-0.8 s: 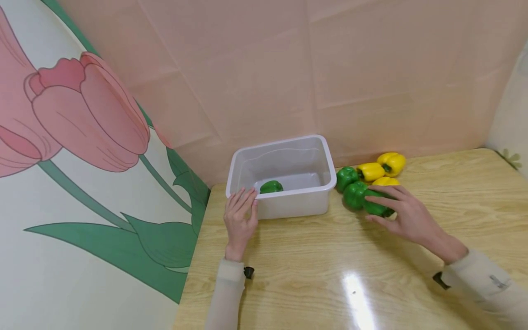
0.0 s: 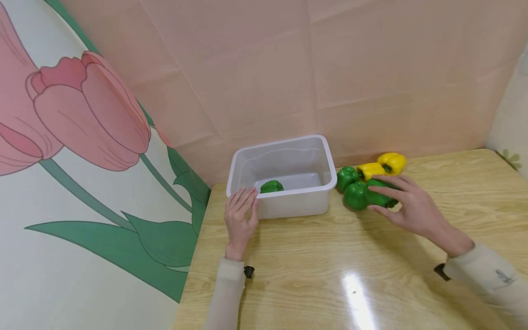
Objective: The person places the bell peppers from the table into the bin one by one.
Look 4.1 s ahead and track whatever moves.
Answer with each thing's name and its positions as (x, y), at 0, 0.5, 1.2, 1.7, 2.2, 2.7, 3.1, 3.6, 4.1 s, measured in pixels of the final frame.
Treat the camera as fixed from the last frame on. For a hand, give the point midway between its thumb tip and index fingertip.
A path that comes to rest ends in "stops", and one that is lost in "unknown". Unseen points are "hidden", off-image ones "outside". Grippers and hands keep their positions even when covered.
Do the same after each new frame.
green bell pepper: (381, 193) (380, 184) (376, 173) (372, 165) (366, 159) (362, 155) (359, 149) (350, 141) (343, 138)
right hand: (382, 200) (380, 192) (375, 181) (371, 172) (366, 167) (360, 163) (358, 158) (348, 149) (342, 146)

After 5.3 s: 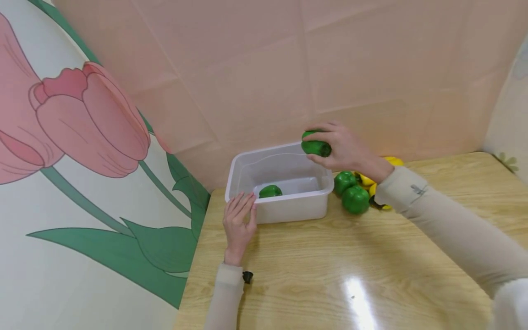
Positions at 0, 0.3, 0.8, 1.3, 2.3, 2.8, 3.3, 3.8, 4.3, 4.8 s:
green bell pepper: (317, 143) (312, 143) (304, 143) (296, 143) (283, 151) (281, 155) (281, 156) (281, 157) (282, 159) (287, 185)
right hand: (316, 150) (312, 149) (304, 149) (297, 150) (286, 157) (284, 161) stops

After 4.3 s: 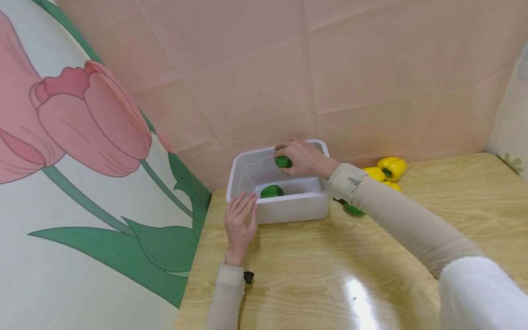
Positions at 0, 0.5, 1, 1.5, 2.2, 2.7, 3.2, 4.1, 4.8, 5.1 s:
green bell pepper: (284, 159) (289, 186) stops
right hand: (288, 164) (289, 163) (297, 164) (306, 165) (316, 167) (324, 168) (334, 169) (342, 172) (346, 173) (349, 175)

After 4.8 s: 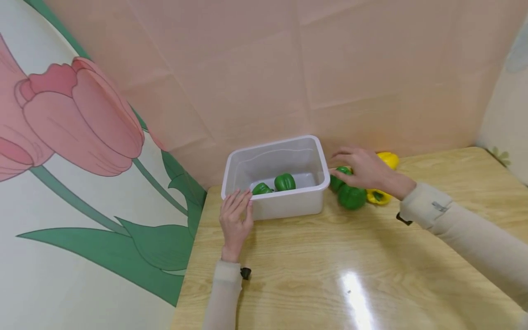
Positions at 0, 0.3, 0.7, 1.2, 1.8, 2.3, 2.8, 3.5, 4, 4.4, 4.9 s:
right hand: (340, 169) (343, 171) (344, 173) (346, 179) (350, 184) (352, 189) (352, 192) (352, 197) (353, 200) (352, 202) (351, 204)

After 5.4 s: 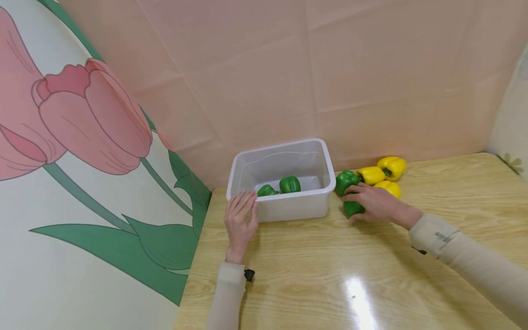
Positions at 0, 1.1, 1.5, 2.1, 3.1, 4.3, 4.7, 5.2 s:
green bell pepper: (355, 204) (354, 200) (355, 198) (355, 196) (351, 195) (344, 185) (338, 177) (332, 172)
right hand: (356, 210) (356, 208) (358, 206) (359, 206) (355, 203) (347, 192) (341, 185) (334, 180)

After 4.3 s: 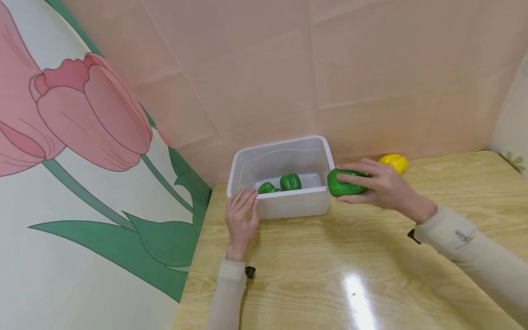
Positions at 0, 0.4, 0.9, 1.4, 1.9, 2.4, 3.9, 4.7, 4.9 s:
green bell pepper: (346, 182) (340, 175) (335, 169) (328, 166) (323, 165) (321, 163) (299, 151) (289, 148) (285, 149)
right hand: (349, 190) (343, 183) (337, 178) (331, 173) (325, 172) (322, 170) (299, 158) (292, 155) (290, 157)

